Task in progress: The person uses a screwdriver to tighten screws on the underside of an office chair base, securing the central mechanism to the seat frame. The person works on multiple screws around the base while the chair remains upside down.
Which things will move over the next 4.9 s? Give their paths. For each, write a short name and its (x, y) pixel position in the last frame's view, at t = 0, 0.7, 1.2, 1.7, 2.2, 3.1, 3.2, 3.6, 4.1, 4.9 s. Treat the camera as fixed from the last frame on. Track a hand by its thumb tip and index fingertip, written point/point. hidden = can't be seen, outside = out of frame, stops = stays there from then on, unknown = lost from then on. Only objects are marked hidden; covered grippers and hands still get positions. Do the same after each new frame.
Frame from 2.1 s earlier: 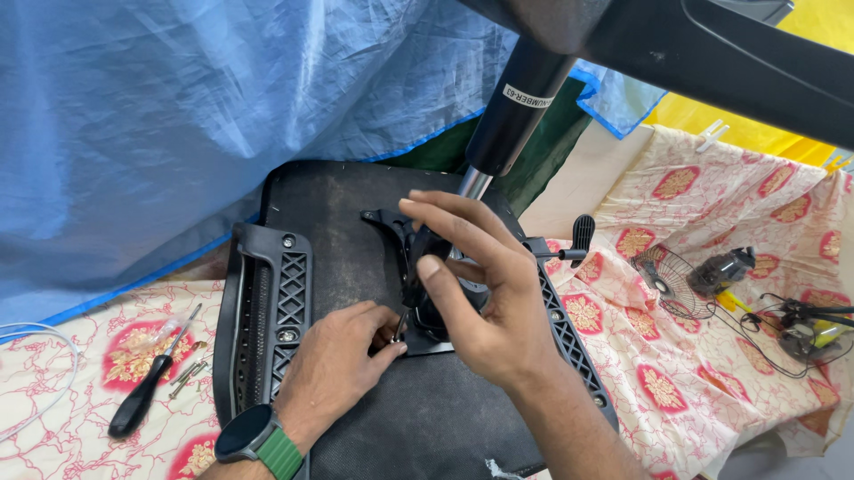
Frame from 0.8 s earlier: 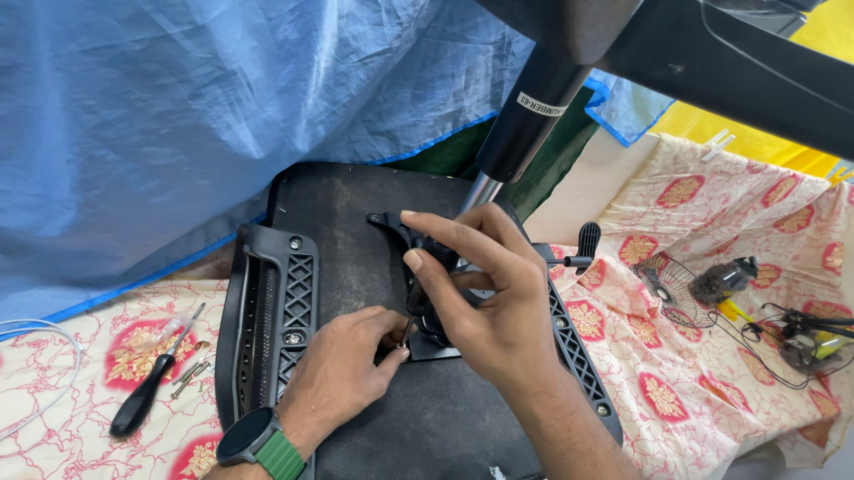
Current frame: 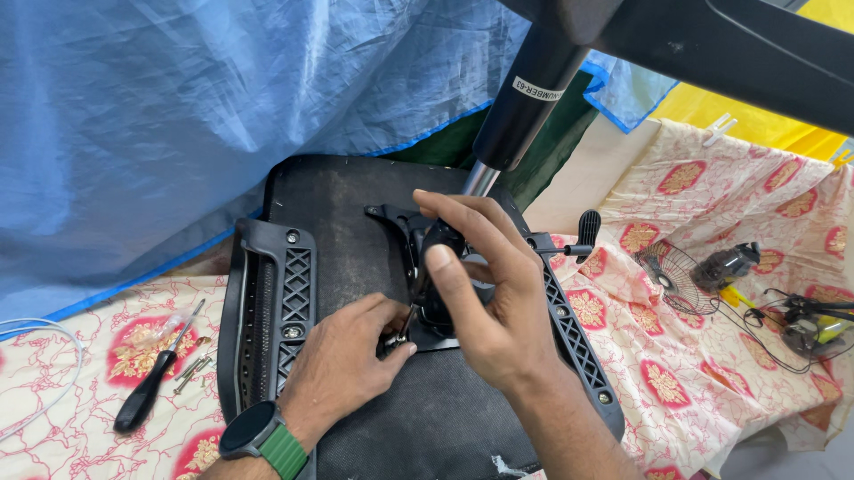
black-handled screwdriver: (427, 271) (419, 270) (422, 270) (420, 272) (407, 276) (393, 261) (390, 262) (384, 262) (382, 276) (409, 270)
left hand: (412, 346)/(408, 317) (404, 345)/(405, 320) (407, 345)/(404, 326) (407, 345)/(404, 319) (398, 347)/(403, 323) (401, 349)/(397, 333) stops
right hand: (437, 253)/(423, 201) (431, 259)/(411, 202) (440, 263)/(424, 208) (439, 265)/(423, 210) (424, 269)/(410, 218) (410, 242)/(399, 197) (406, 240)/(395, 195) (406, 245)/(381, 196) (367, 265)/(363, 215) (394, 274)/(401, 216)

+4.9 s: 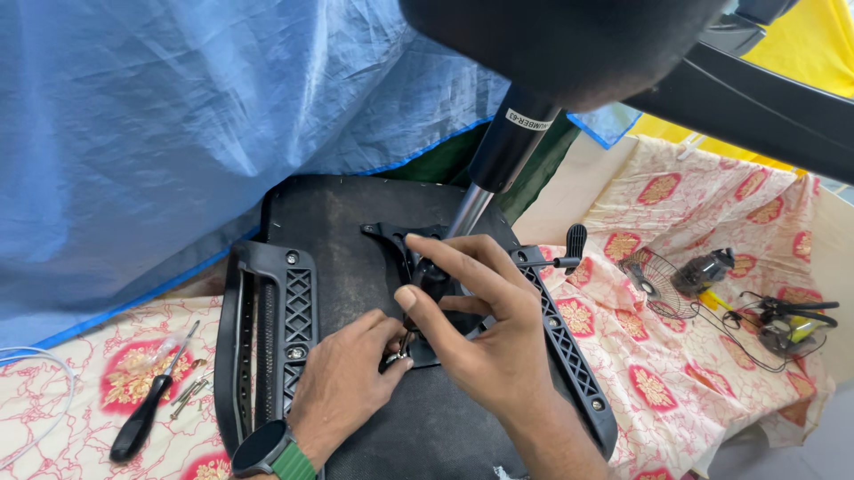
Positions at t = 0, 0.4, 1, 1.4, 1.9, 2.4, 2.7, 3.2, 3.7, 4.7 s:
black-handled screwdriver: (422, 291) (429, 299) (432, 301) (432, 305) (429, 302) (424, 298) (424, 295) (417, 300) (430, 292) (421, 299)
right hand: (407, 295)/(413, 240) (424, 283)/(433, 227) (444, 283)/(444, 239) (442, 284)/(440, 238) (434, 274)/(435, 227) (404, 267)/(408, 220) (435, 270)/(416, 222) (427, 276)/(406, 236) (446, 277)/(433, 229) (424, 276)/(412, 236)

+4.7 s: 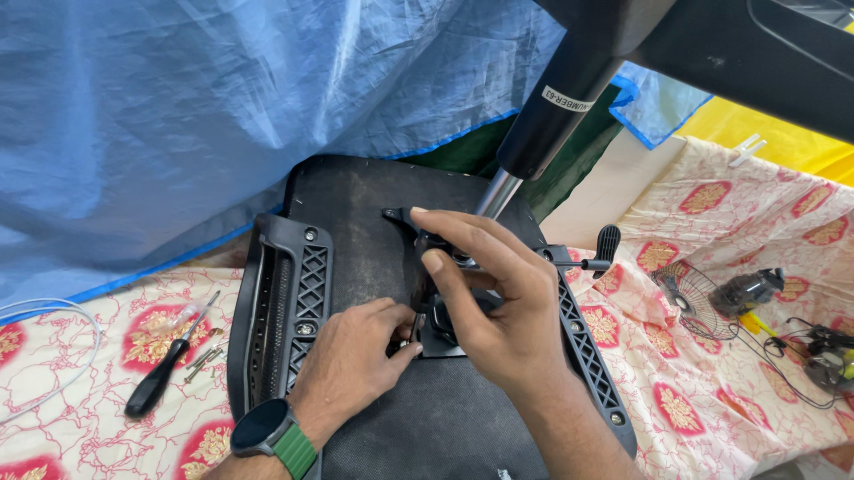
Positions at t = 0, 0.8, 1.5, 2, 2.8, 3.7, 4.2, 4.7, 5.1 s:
black-handled screwdriver: (427, 280) (438, 276) (434, 279) (433, 284) (434, 285) (436, 277) (450, 275) (434, 275) (421, 279)
right hand: (432, 257)/(421, 213) (423, 271)/(464, 216) (402, 309)/(420, 291) (416, 320)/(417, 294) (413, 320)/(412, 314) (415, 325)/(417, 322) (420, 322)/(419, 322) (414, 323)/(418, 328) (407, 320)/(415, 317)

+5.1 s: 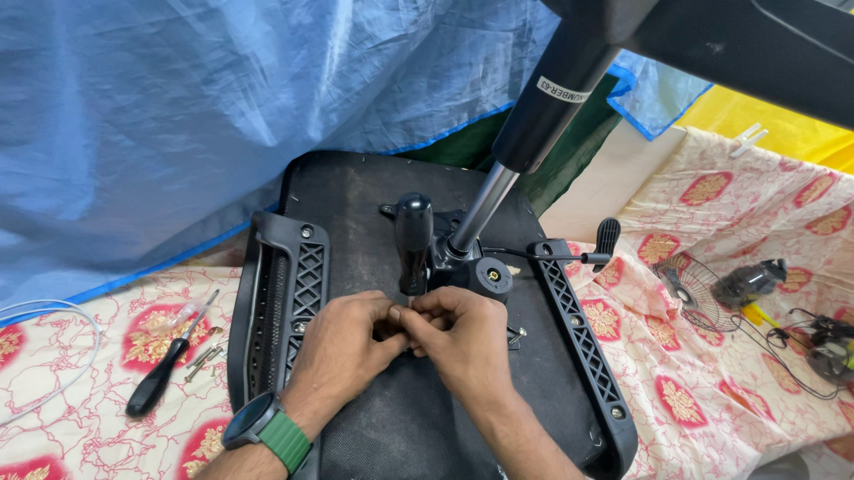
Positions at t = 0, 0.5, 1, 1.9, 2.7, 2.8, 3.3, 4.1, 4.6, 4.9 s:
black-handled screwdriver: (414, 269) (425, 261) (420, 267) (422, 267) (425, 275) (427, 276) (440, 268) (429, 262) (418, 263) (425, 268)
left hand: (405, 337)/(392, 332) (412, 341)/(403, 326) (408, 333)/(399, 331) (411, 343)/(396, 329) (416, 342)/(399, 333) (419, 338)/(402, 329) (418, 341)/(410, 329) (416, 334)/(409, 332) (416, 336)/(404, 333) (416, 333)/(410, 327)
right hand: (399, 310)/(408, 307) (404, 311)/(410, 314) (404, 313)/(408, 317) (400, 308)/(418, 318) (404, 299)/(424, 290) (397, 301)/(422, 287) (409, 289)/(422, 278) (398, 281)/(421, 271) (386, 282)/(407, 270) (392, 291)/(396, 254)

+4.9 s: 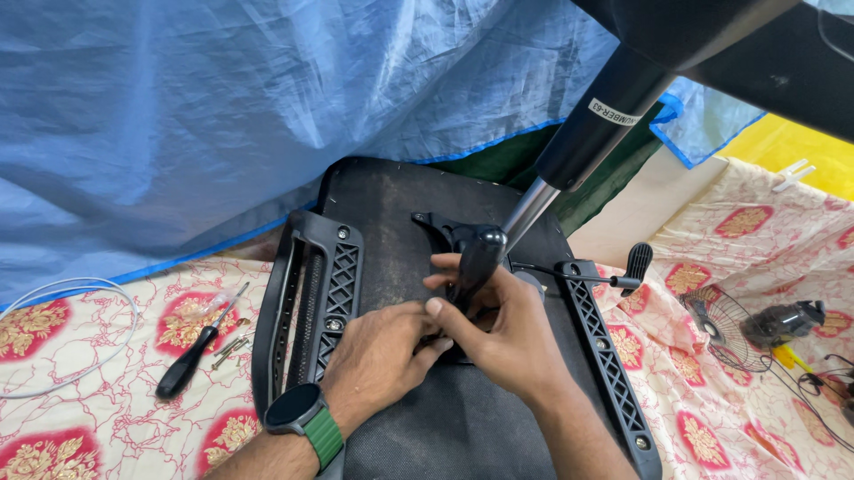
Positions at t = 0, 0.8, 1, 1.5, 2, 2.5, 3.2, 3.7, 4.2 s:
right hand: (433, 304)/(439, 267) (438, 295)/(442, 282) (430, 292)/(453, 287) (438, 296)/(449, 288) (442, 298)/(443, 261) (436, 301)/(456, 289) (444, 300)/(464, 293) stops

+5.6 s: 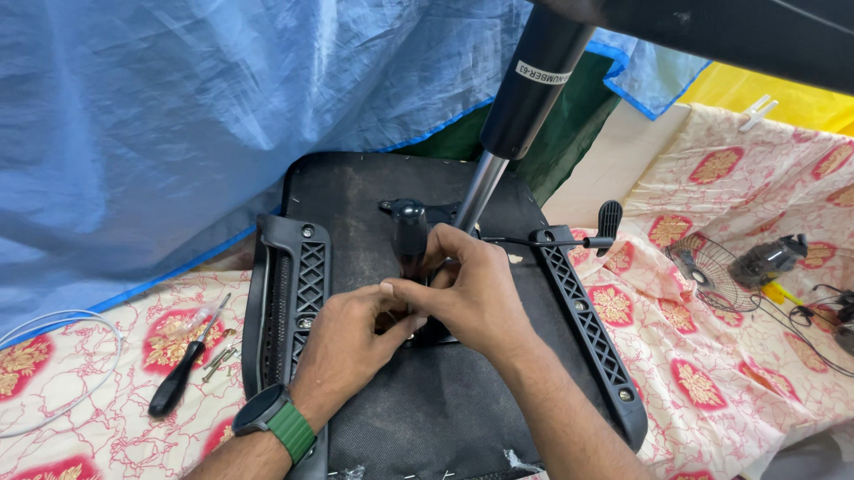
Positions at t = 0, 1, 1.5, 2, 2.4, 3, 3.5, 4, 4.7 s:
black-handled screwdriver: (410, 255) (441, 255) (443, 258) (535, 229) (598, 237) (596, 241) (607, 247) stops
left hand: (423, 319)/(412, 313) (415, 323)/(416, 307) (401, 322)/(419, 298) (403, 318)/(407, 312) (404, 315)/(403, 310) (406, 313)/(403, 306) (420, 293)/(414, 281) (544, 333)/(525, 304) (541, 328)/(532, 323)
right hand: (394, 287)/(434, 281) (419, 258)/(461, 200) (439, 238)/(439, 189) (562, 186)/(581, 140) (646, 184)/(670, 153) (615, 197)/(636, 160) (621, 208)/(631, 167) (621, 213)/(633, 170) (627, 218)/(636, 182)

